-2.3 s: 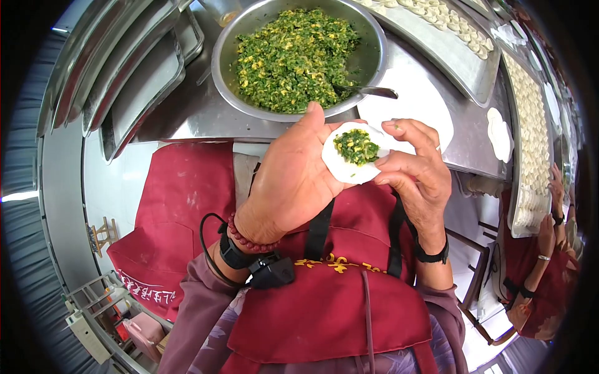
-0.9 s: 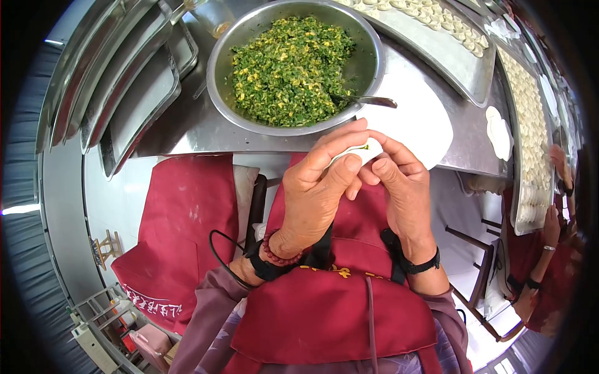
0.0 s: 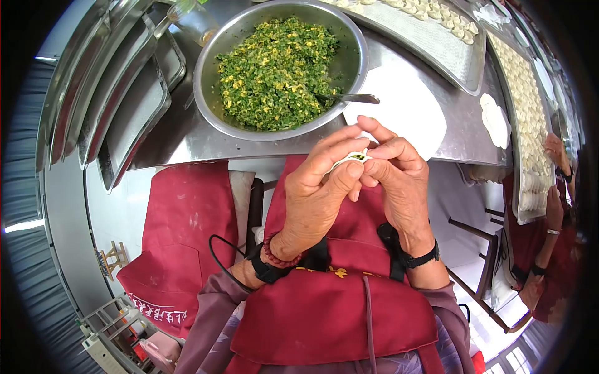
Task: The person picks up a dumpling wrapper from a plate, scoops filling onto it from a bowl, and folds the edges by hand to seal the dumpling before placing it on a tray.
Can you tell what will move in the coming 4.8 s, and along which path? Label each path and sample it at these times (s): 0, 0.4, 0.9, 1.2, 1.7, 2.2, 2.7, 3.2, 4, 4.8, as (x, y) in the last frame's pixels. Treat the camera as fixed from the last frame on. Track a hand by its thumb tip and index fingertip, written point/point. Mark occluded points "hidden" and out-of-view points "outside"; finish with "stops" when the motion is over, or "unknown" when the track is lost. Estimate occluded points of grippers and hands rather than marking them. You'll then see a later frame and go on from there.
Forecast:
dumpling wrapper with green filling: (353, 158) (353, 166) (371, 163) (380, 174) (360, 172) (358, 178) (364, 173) (367, 173) (369, 168) (356, 179)
left hand: (356, 165)/(361, 138) (366, 169)/(360, 128) (372, 170)/(381, 144) (372, 164)/(382, 142) (336, 132)/(379, 154) (333, 131)/(379, 156) (349, 143)/(376, 140) (350, 146)/(372, 145) (356, 143)/(382, 146) (350, 141)/(379, 150)
right hand: (370, 158)/(370, 147) (376, 160)/(372, 152) (376, 162)/(376, 154) (380, 171)/(375, 164) (374, 174)/(376, 164) (372, 175)/(373, 169) (370, 177)/(372, 169) (371, 182)/(376, 170) (378, 172)/(379, 159) (367, 177)/(369, 164)

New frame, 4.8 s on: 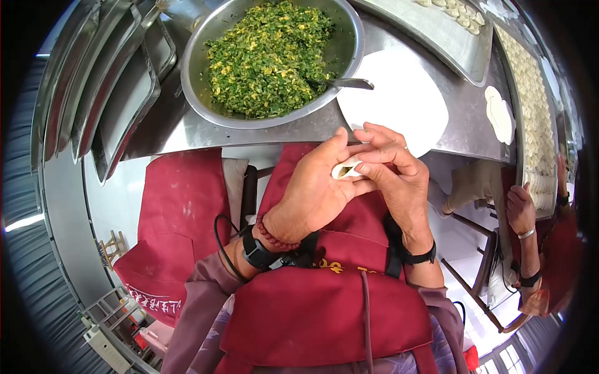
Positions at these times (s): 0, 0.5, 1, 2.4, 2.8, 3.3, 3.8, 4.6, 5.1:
dumpling wrapper with green filling: (348, 170) (346, 157) (353, 164) (347, 156) (348, 158) (352, 156) (354, 159) (372, 161) (382, 163)
left hand: (342, 129)/(374, 139) (335, 133)/(359, 137) (347, 138)/(367, 146) (321, 137)/(347, 139) (330, 142)/(352, 145) (315, 126)/(356, 137) (329, 127)/(368, 137) (346, 125)/(377, 140) (340, 124)/(380, 139)
right hand: (360, 169)/(362, 154) (351, 165)/(355, 151) (349, 166)/(351, 144) (343, 156)/(345, 148) (337, 159)/(340, 149) (348, 161)/(344, 149) (361, 164)/(360, 158) (376, 168)/(371, 159) (384, 165)/(380, 159)

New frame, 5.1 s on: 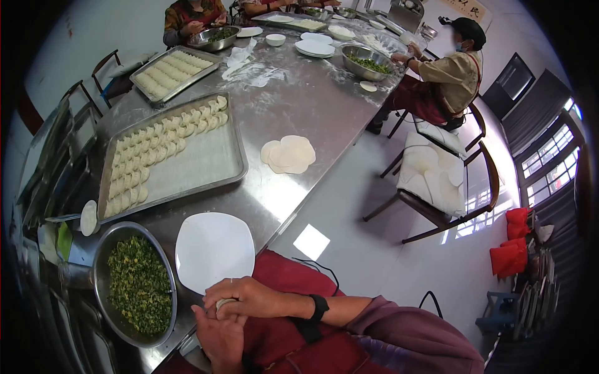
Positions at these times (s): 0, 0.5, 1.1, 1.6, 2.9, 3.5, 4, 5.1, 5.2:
dumpling wrapper with green filling: (225, 305) (224, 303) (223, 305) (224, 307) (228, 309) hidden hidden (195, 198) (191, 154)
left hand: (188, 308)/(215, 292) (191, 305)/(214, 290) (189, 307)/(212, 293) (189, 305)/(214, 288) (204, 312)/(213, 297) (196, 314)/(226, 300) (198, 316)/(224, 306) (183, 315)/(202, 307) (183, 316)/(200, 307)
right hand: (221, 310)/(218, 307) (222, 308)/(214, 306) (221, 306)/(214, 305) (225, 306)/(216, 305) (227, 321)/(212, 305) (236, 328)/(232, 324) (240, 332)/(237, 328) (175, 198)/(177, 197) (173, 154)/(178, 153)

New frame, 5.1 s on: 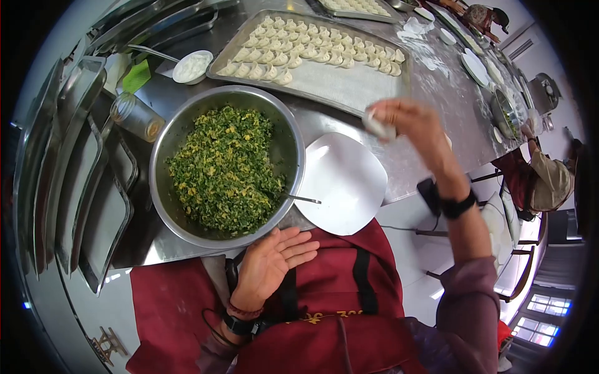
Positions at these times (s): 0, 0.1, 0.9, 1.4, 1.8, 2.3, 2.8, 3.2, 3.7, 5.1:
dumpling wrapper with green filling: (378, 124) (381, 82) (371, 68) (386, 67) stops
stack of round dumpling wrappers: (448, 142) (448, 142) (448, 142) (448, 142) (448, 142) (433, 145) (436, 146) (440, 146) (443, 147) (354, 186)
left hand: (273, 229)/(298, 230) (267, 228)/(291, 227) (264, 227)/(294, 228) (264, 227)/(292, 226) (279, 231)/(299, 231) (294, 235)/(312, 236) (297, 234)/(312, 235) (294, 235)/(310, 235) (294, 235)/(310, 236) (308, 236)/(326, 230)
right hand: (376, 113)/(370, 112) (379, 71)/(376, 73) (365, 68)/(366, 67) (399, 65)/(398, 69) (453, 137)/(451, 140) (448, 140)/(453, 143) (450, 138)/(450, 144) (441, 139)/(444, 141) (444, 141)/(446, 135) (437, 136)/(439, 140)

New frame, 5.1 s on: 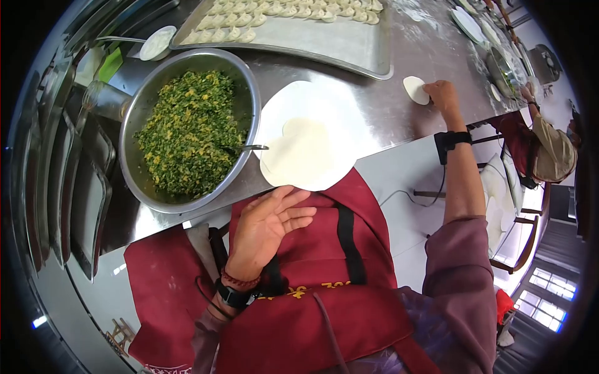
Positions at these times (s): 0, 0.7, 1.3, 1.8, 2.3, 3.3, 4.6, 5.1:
single round dumpling wrapper: (416, 90) (419, 94) (282, 208) (190, 224) (186, 223) (181, 216) (182, 173) (175, 177)
metal spoon: (246, 148) (246, 148) (246, 148) (237, 150) (230, 139) (231, 113) (192, 206) (188, 214)
white squarish plate: (307, 136) (319, 110) stops
left hand: (273, 193)/(295, 186) (328, 171)/(345, 170) (263, 209)/(284, 188) (168, 226)/(183, 203) (161, 224)/(172, 201) (144, 216)/(167, 196) (135, 172)/(158, 146) (128, 180)/(154, 153)
right hand: (425, 85)/(429, 90) (423, 98)/(423, 89) (318, 164)/(321, 146) (229, 160)/(228, 150) (229, 137)/(230, 132) (234, 101)/(229, 109) (231, 247)/(211, 221) (229, 255)/(213, 230)

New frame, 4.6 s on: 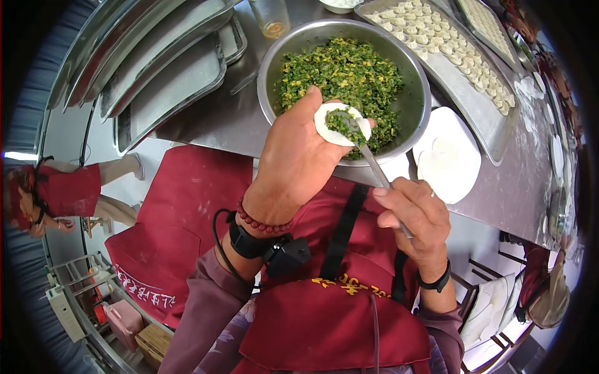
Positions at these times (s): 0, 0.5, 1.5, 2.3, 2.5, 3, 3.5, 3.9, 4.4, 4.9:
single round dumpling wrapper: (341, 124) (335, 123) (334, 123) (336, 124) (336, 124) (338, 123) (328, 122) (361, 152) (403, 211) (427, 221)
metal spoon: (373, 165) (367, 170) (376, 160) (380, 154) (377, 160) (383, 163) (413, 138) (411, 144) stops
left hand: (311, 89)/(346, 87) (300, 89)/(342, 89) (298, 94)/(340, 91) (299, 94)/(339, 91) (300, 96)/(341, 94) (302, 94)/(343, 90) (306, 95)/(336, 91) (330, 114)/(369, 118) (375, 162)/(416, 182) (437, 214)/(442, 209)
right hand: (374, 221)/(382, 190) (370, 227)/(375, 198) (382, 216)/(388, 190) (380, 208)/(391, 183) (381, 214)/(389, 191) (386, 213)/(392, 196) (432, 168)/(428, 157) (410, 152)/(414, 143) (408, 235)/(423, 218) (427, 230)/(432, 222)

